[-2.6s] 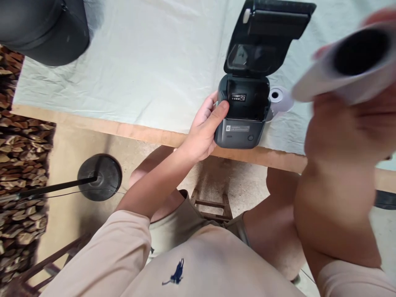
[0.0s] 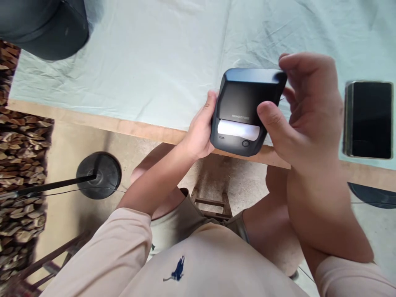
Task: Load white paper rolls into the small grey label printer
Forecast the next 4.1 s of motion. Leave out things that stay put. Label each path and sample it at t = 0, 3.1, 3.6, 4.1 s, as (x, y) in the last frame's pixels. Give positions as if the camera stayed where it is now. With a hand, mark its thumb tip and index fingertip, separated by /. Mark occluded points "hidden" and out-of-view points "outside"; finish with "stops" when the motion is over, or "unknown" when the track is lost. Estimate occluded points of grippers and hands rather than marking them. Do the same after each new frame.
white paper roll: (239, 130) (324, 77) (295, 91) (267, 105)
left hand: (209, 87)/(242, 98) (206, 87)/(239, 92) (214, 87)/(245, 93) (237, 101)/(246, 88)
right hand: (261, 114)/(278, 66) (341, 73)/(309, 58) unknown

